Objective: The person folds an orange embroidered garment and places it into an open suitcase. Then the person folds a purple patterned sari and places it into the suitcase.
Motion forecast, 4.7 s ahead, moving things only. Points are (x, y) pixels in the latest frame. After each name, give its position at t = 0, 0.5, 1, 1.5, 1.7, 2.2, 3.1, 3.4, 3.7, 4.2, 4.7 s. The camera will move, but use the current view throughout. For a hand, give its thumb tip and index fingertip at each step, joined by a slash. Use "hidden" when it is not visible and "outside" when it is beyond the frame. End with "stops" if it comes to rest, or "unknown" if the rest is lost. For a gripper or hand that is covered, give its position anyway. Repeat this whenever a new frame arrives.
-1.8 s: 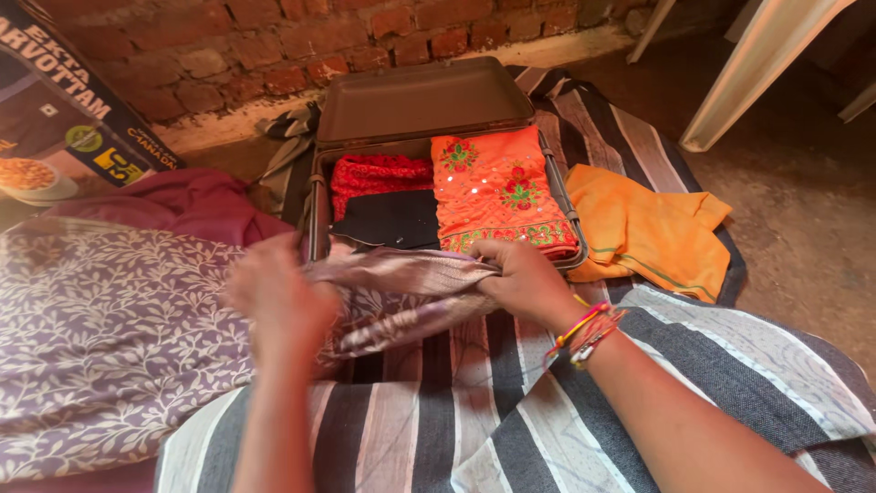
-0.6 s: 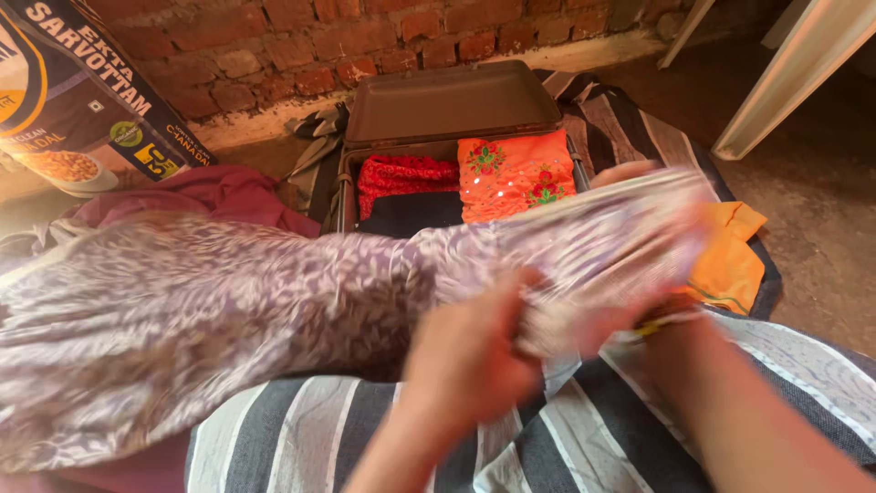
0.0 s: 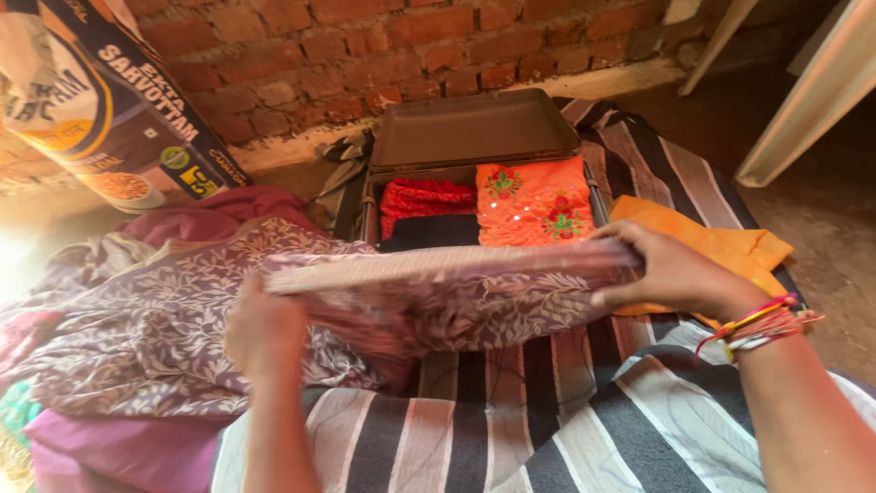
purple patterned sari: (294, 308) (299, 279) (248, 302) (225, 317) (273, 318) (414, 277) (296, 305) (294, 305) (278, 319) (241, 327) (247, 324)
left hand: (278, 299)/(261, 283) (222, 294)/(207, 291) (484, 309)/(458, 262) (292, 254)/(305, 233) (149, 261)/(183, 263) (278, 275)/(282, 244) (286, 291)/(316, 291) (185, 279)/(191, 264) (297, 332)/(290, 338) (446, 311)/(455, 289) (435, 344)/(427, 316)
right hand: (607, 291)/(595, 241) (669, 196)/(660, 191) (513, 295)/(516, 285) (471, 394)/(475, 398) (478, 382)/(475, 378) (731, 162)/(723, 149) (627, 218)/(612, 223) (600, 243)/(581, 255) (552, 271)/(546, 271) (479, 342)/(480, 299) (513, 270)/(493, 266)

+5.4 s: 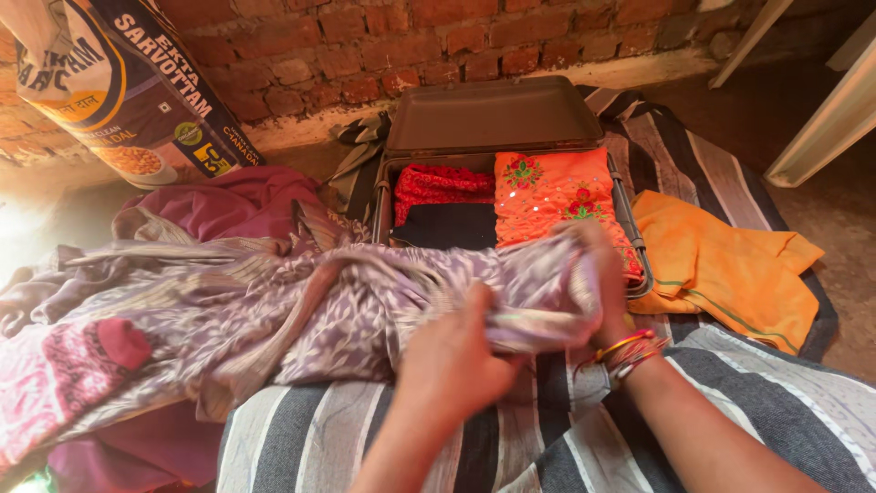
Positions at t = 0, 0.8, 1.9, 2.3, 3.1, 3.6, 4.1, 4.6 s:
purple patterned sari: (301, 308) (339, 293) (357, 290) (371, 289) (340, 303) (347, 280) (350, 281) (251, 267)
left hand: (519, 354)/(481, 299) (401, 363)/(375, 319) (232, 314)/(209, 215) (250, 254)/(250, 226) (297, 374)/(296, 324) (137, 217)/(129, 189) (192, 271)/(160, 238) (367, 285)/(358, 258)
right hand: (574, 237)/(562, 235) (639, 261)/(636, 208) (698, 187)/(701, 172) (737, 190)/(731, 173) unknown

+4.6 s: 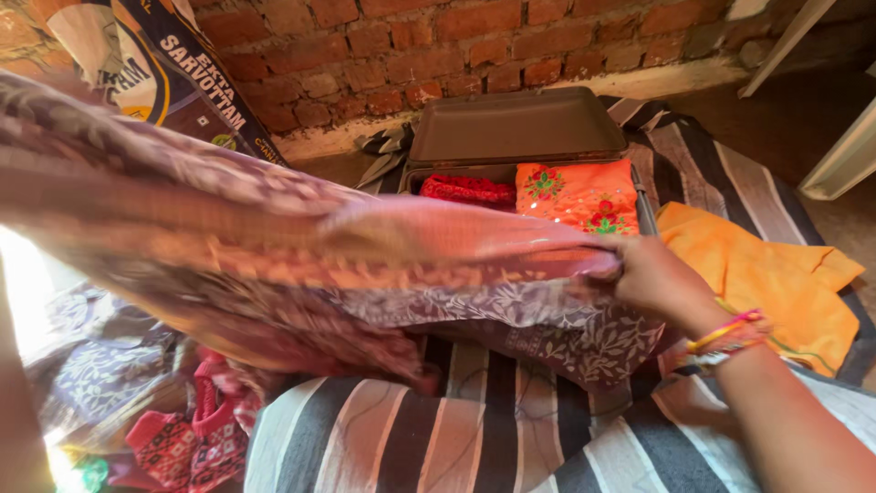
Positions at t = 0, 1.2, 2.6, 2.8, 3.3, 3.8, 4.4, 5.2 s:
purple patterned sari: (287, 267) (276, 329) (377, 243) (369, 251) (327, 316) (335, 304) (318, 309) (367, 272)
left hand: (395, 287)/(387, 261) (371, 326)/(394, 317) (183, 225)/(209, 200) (203, 197)/(220, 177) (368, 330)/(364, 325) (536, 403)/(541, 375) (481, 312)/(480, 292) (224, 218)/(208, 211)
right hand: (596, 288)/(590, 253) (486, 394)/(480, 359) (738, 221)/(746, 201) (730, 196)/(769, 165) (610, 298)/(610, 285) (594, 355)/(583, 325) (551, 300)/(546, 293) (719, 201)/(714, 181)

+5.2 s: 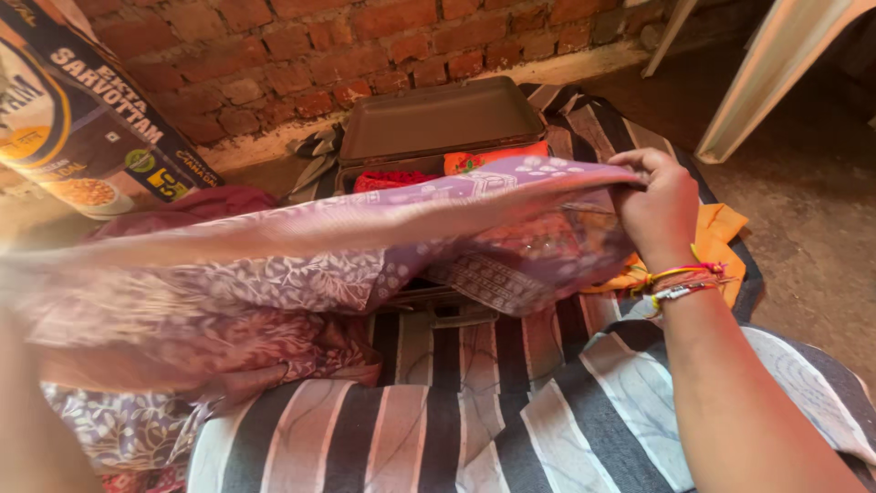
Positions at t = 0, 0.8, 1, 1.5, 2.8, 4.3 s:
purple patterned sari: (287, 288) (199, 330) (182, 338) (195, 342) (207, 346) (312, 310)
left hand: (127, 251)/(107, 245) (283, 240)/(287, 223) (360, 288)/(361, 277) (394, 323)/(405, 306) (151, 335)/(142, 317) (223, 269)/(222, 256)
right hand: (610, 182)/(605, 164) (563, 188)/(559, 179) (513, 244)/(514, 212) (488, 301)/(466, 287) (452, 362)/(448, 348) (560, 226)/(564, 220)

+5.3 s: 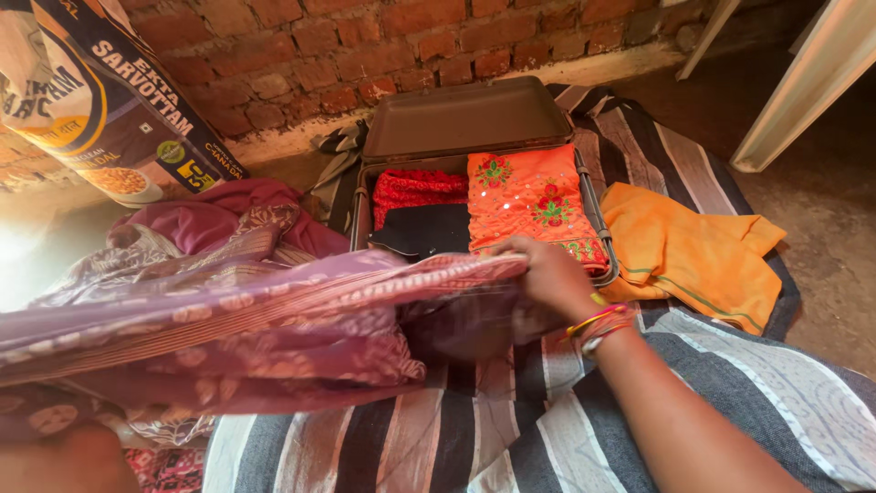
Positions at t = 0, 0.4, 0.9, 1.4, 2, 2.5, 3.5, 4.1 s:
purple patterned sari: (274, 329) (332, 275) (289, 297) (276, 317) (266, 318) (266, 319) (272, 323) (271, 324)
left hand: (119, 273)/(118, 252) (254, 254)/(252, 243) (470, 275)/(474, 281) (452, 286)/(454, 275) (484, 319)/(479, 299) (479, 298)/(486, 291) (476, 294)/(481, 297) (491, 303)/(490, 301)
right hand: (518, 278)/(497, 252) (625, 217)/(636, 195) (553, 289)/(543, 221) (512, 263)/(506, 262) (534, 282)/(491, 251) (529, 298)/(488, 238) (518, 275)/(510, 279) (506, 278)/(502, 278)

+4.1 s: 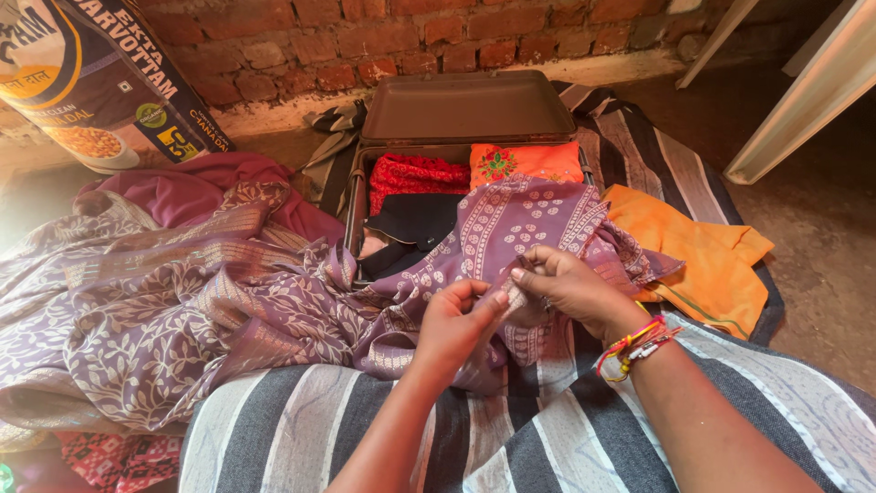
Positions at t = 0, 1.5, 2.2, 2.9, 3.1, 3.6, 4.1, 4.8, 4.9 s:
purple patterned sari: (267, 308) (280, 299) (296, 303) (283, 300) (286, 299) (287, 298) (290, 296) (270, 303) (269, 305)
left hand: (500, 298)/(498, 296) (481, 276)/(484, 275) (468, 293)/(466, 287) (496, 292)/(476, 247) (512, 297)/(500, 248) (463, 296)/(456, 285) (383, 281)/(383, 278) (480, 282)/(470, 274) (477, 281)/(468, 274)
right hand: (515, 274)/(511, 273) (495, 288)/(499, 287) (611, 192)/(598, 187) (617, 216)/(611, 211) (621, 219)/(628, 224) (669, 168)/(669, 167) (759, 152)/(764, 149) (521, 265)/(496, 256) (544, 254)/(514, 241)

